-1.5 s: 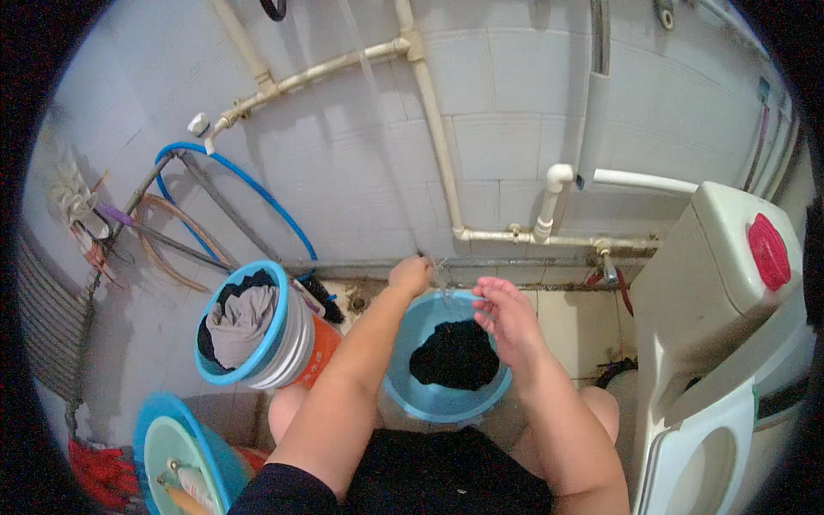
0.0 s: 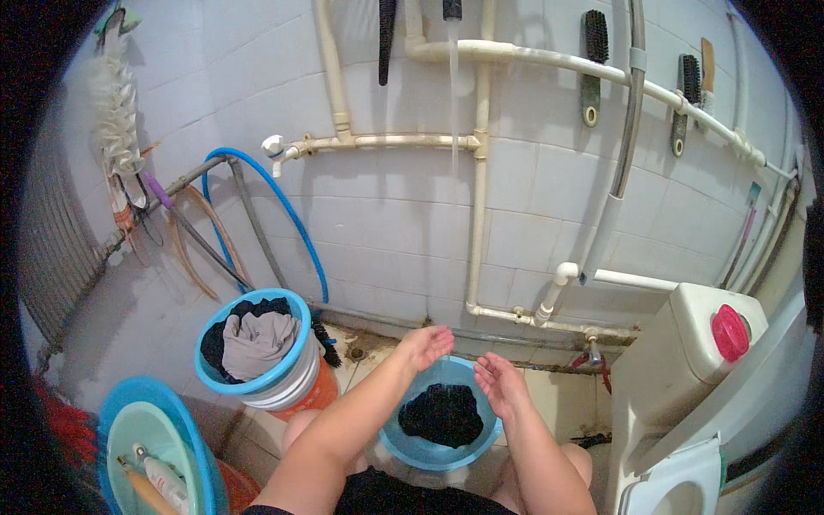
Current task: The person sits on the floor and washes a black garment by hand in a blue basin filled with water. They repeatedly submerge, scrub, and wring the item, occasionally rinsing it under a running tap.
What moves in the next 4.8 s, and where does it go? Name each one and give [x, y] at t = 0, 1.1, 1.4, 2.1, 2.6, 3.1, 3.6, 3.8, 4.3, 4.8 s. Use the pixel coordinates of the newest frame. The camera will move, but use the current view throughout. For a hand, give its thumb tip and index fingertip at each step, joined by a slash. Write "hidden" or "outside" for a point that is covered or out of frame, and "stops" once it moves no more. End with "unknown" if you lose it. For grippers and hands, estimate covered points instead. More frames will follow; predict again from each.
left hand: [439, 326]/[446, 328] [419, 261]/[421, 246] [420, 157]/[426, 119] [450, 249]/[452, 251] [425, 357]/[414, 355] [401, 427]/[370, 429] [389, 409]/[375, 412] [387, 404]/[380, 407] [403, 370]/[404, 370] [439, 298]/[446, 306]

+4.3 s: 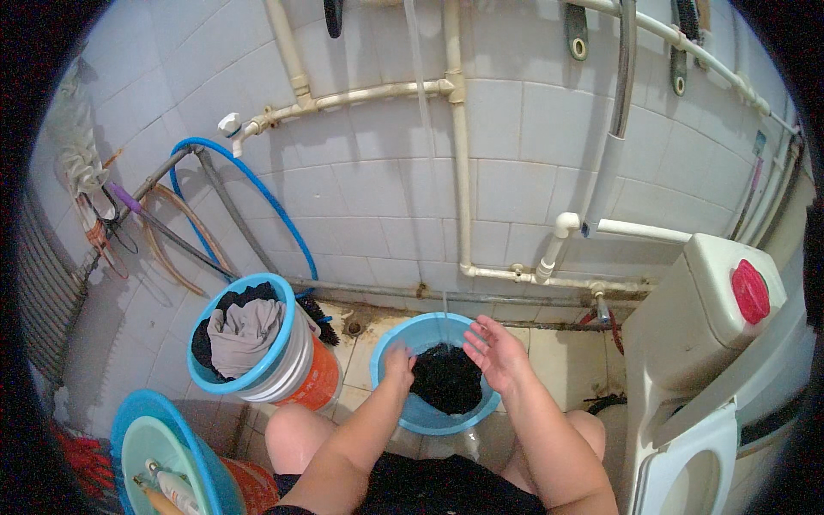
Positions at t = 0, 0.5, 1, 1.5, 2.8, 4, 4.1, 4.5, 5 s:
black garment: [447, 379] [447, 379] [447, 379] [447, 379] [437, 377] [389, 354] [382, 343] [394, 341] [401, 309]
left hand: [402, 342]/[404, 341] [431, 262]/[439, 270] [470, 253]/[463, 261] [417, 313]/[426, 312] [368, 289]/[380, 287] [371, 286]/[381, 281] [368, 293]/[378, 287] [436, 350]/[432, 309] [407, 297]/[414, 290]
right hand: [487, 319]/[479, 317] [487, 318]/[480, 317] [472, 315]/[464, 314] [468, 325]/[459, 326] [455, 378]/[461, 361] [432, 326]/[435, 331] [446, 304]/[446, 310] [470, 304]/[463, 306] [496, 277]/[483, 273]

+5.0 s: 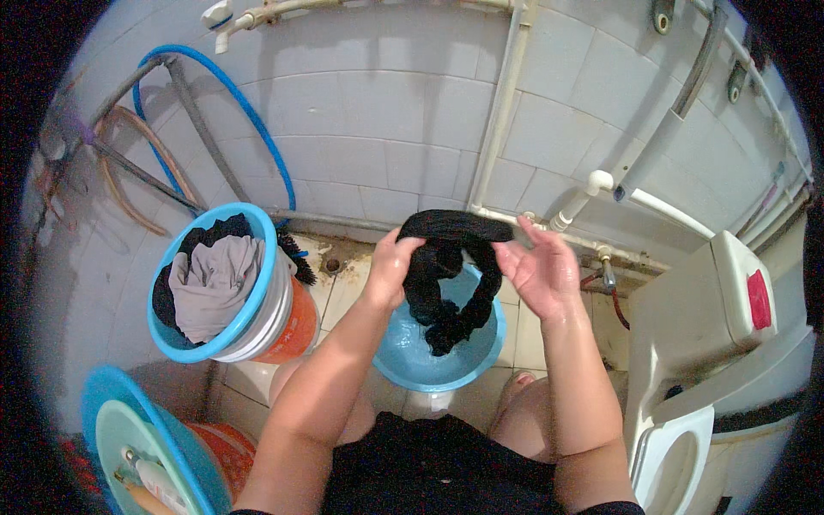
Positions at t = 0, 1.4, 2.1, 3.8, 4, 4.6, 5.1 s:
black garment: [445, 257] [440, 257] [454, 276] [439, 320] [441, 331] [438, 343] [432, 351]
left hand: [422, 237]/[430, 230] [416, 244]/[423, 233] [422, 242]/[448, 247] [376, 292]/[364, 280] [376, 296]/[363, 283] [382, 301]/[368, 291] [390, 305]/[376, 295]
right hand: [536, 228]/[516, 220] [508, 216]/[485, 220] [475, 244]/[475, 238] [414, 369]/[411, 337] [434, 368]/[432, 350] [432, 336]/[430, 325] [446, 353]/[445, 351]

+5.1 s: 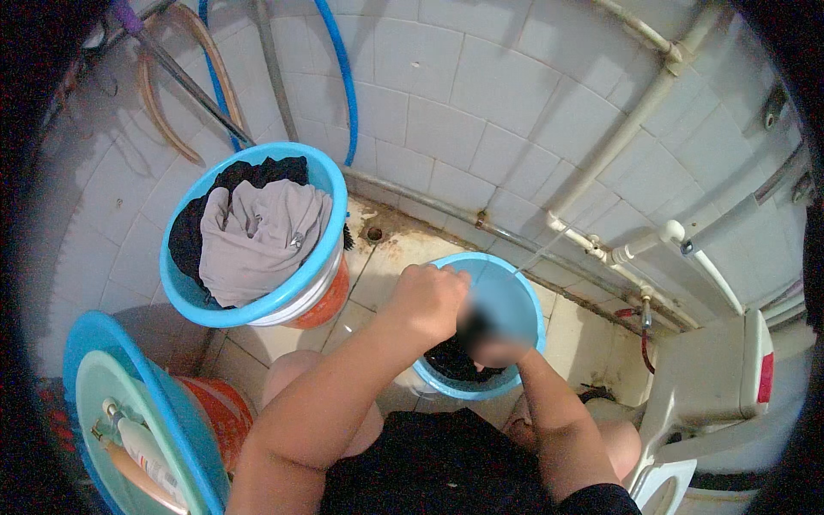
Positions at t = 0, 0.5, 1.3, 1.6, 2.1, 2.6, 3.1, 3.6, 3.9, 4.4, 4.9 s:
left hand: [466, 303]/[451, 288] [467, 314]/[459, 300] [471, 339]/[468, 321] [474, 341]/[470, 326] [472, 338]/[471, 321] [474, 334]/[468, 318] [466, 326]/[461, 309] [455, 321]/[452, 304] [457, 320]/[453, 302] [463, 320]/[455, 305] [460, 313]/[451, 300]
right hand: [481, 354]/[479, 351] [494, 350]/[492, 337] [514, 353]/[516, 330] [532, 349]/[534, 330] [538, 356]/[539, 331] [532, 347]/[536, 309] [720, 117]/[746, 59] [642, 164]/[650, 123] [578, 241]/[581, 219] [477, 337]/[487, 318] [478, 344]/[480, 330]

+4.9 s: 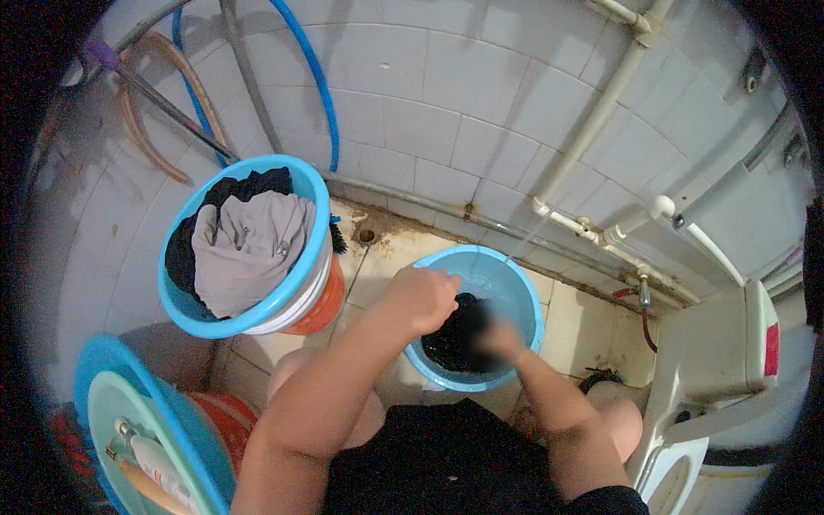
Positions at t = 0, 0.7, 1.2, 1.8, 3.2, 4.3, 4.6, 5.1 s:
black garment: [460, 336] [539, 294] [489, 318] [486, 318] [489, 308] stops
right hand: [478, 336]/[479, 322] [613, 268]/[619, 247] [534, 290]/[538, 283] [526, 292]/[528, 284] [523, 257]/[524, 253] stops

